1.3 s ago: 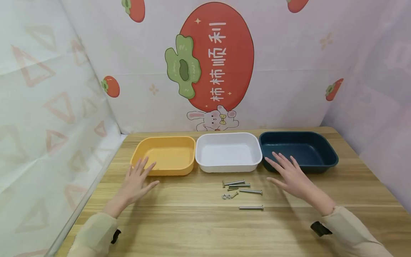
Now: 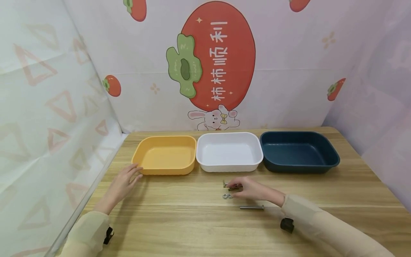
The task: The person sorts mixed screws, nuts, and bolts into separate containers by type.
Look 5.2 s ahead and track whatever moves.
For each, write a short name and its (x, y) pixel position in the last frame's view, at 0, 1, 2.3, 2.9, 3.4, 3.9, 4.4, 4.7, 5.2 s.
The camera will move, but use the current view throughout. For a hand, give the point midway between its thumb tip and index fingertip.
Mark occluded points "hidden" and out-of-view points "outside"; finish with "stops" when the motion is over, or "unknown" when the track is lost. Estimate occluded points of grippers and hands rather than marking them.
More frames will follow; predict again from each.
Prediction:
silver hex nut: (225, 196) (225, 196) (212, 182) (198, 170) (190, 164) (186, 160) stops
right hand: (229, 193) (225, 198) (211, 184) (198, 171) (188, 165) (184, 161) (186, 160) (191, 161) (203, 170)

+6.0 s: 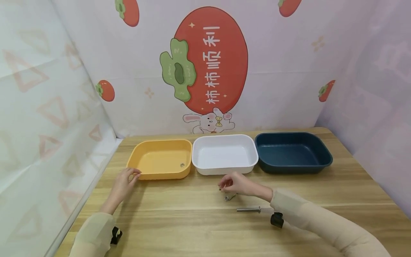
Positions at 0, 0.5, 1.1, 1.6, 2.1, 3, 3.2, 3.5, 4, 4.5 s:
silver hex nut: (227, 198) (227, 198) (227, 197) (226, 197) (226, 198) (220, 191) (218, 189) (214, 186) (205, 180) (196, 175)
right hand: (220, 190) (225, 197) (226, 200) (225, 201) (226, 200) (220, 192) (217, 190) (212, 187) (204, 182) (196, 176)

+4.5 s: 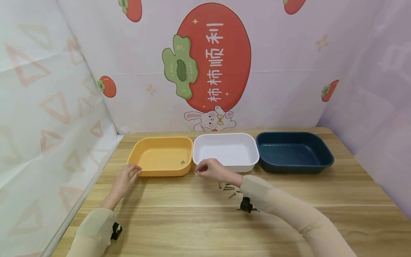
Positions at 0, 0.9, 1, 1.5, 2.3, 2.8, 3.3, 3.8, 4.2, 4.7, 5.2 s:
silver hex nut: (197, 173) (184, 165) (184, 165) (181, 165) (185, 163) (185, 163) (185, 163) hidden hidden hidden hidden
left hand: (139, 172) (139, 172) (139, 172) (139, 172) (144, 169) (161, 165) (179, 164) (192, 164) (200, 166) (205, 168) (206, 167)
right hand: (196, 174) (183, 166) (182, 165) (179, 165) (191, 169) (205, 174) (220, 178) (237, 187) (246, 195) (249, 204) (250, 209)

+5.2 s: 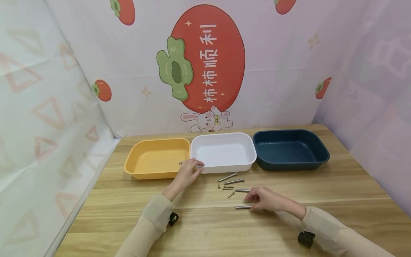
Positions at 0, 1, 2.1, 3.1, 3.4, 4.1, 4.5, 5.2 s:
long silver bolt: (247, 207) (245, 203) (235, 165) hidden hidden hidden hidden hidden
right hand: (249, 207) (249, 205) (239, 167) (232, 157) (234, 159) (239, 164) (242, 169) (244, 180)

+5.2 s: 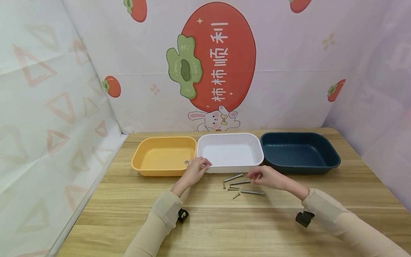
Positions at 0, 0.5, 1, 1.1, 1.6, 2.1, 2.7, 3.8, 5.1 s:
long silver bolt: (252, 192) (252, 192) (250, 192) (250, 192) (250, 192) (248, 193) (247, 179) (240, 162) (241, 158)
right hand: (250, 181) (252, 188) (251, 194) (251, 194) (251, 194) (249, 194) (248, 181) (240, 163) (236, 156)

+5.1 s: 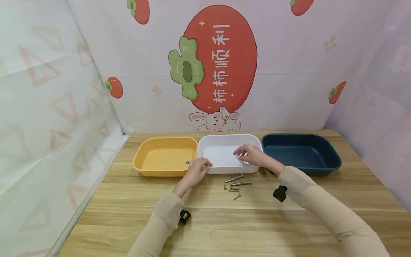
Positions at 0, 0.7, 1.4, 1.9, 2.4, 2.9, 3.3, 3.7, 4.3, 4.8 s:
right hand: (237, 157) (241, 166) (243, 176) (244, 183) stops

